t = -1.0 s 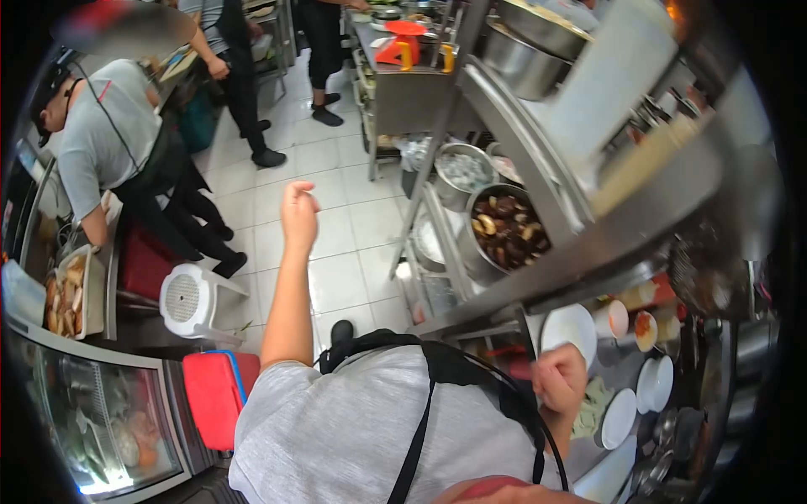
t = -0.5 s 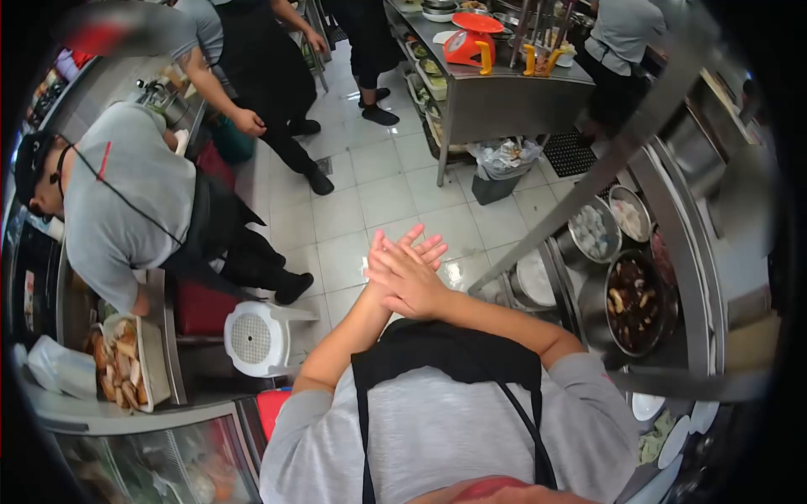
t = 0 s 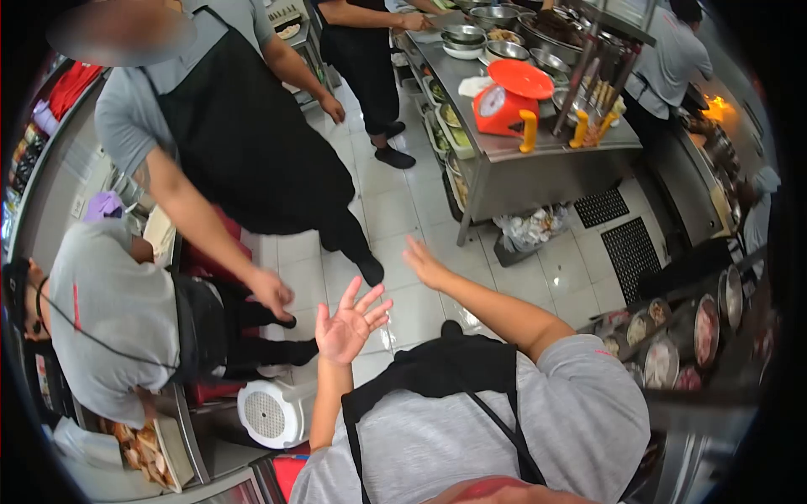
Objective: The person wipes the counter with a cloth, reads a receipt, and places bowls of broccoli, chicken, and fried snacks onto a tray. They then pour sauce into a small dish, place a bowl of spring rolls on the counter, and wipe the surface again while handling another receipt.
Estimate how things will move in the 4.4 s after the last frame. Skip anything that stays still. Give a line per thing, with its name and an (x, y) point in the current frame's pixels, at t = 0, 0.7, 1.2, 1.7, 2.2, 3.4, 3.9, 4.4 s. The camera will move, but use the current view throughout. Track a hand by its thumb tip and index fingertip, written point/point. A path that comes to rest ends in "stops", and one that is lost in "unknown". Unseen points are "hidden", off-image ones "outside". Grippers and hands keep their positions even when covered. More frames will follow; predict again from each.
left hand: (321, 303)/(362, 278) (361, 158)/(356, 147) (303, 120)/(292, 114) (269, 137)/(265, 142) (224, 124)/(217, 129) (234, 55)/(236, 58) (233, 55)/(236, 58) (229, 73)/(230, 76)
right hand: (401, 256)/(406, 238) (356, 147)/(354, 163) (288, 126)/(280, 148) (267, 68)/(261, 74) (223, 83)/(223, 92) (232, 63)/(233, 69) (238, 51)/(238, 55) (251, 54)/(254, 55)

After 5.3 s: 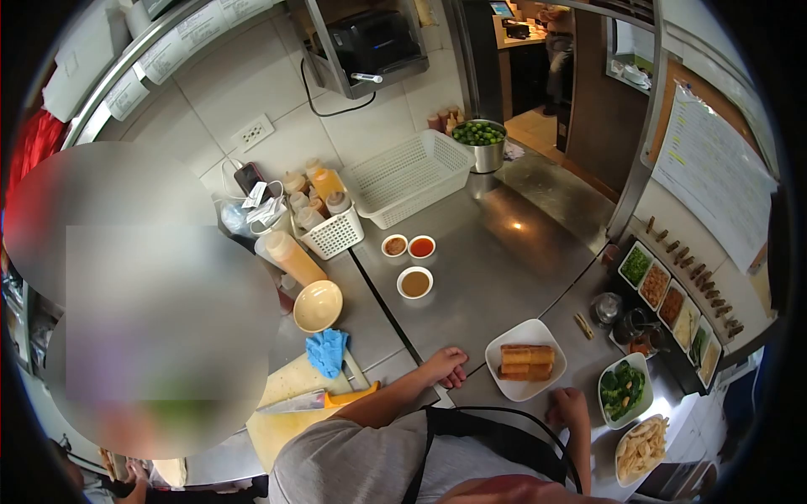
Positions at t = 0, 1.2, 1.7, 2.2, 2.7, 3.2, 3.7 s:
wooden clothespin: (723, 310) (723, 310) (723, 310) (723, 310) (711, 288) (563, 310) (543, 320)
right hand: (558, 393)/(553, 402) (561, 388)/(562, 392) (684, 317)/(682, 317) (730, 298)/(730, 293) (718, 282)/(721, 279) (582, 300)/(582, 302) (581, 302)/(581, 305)

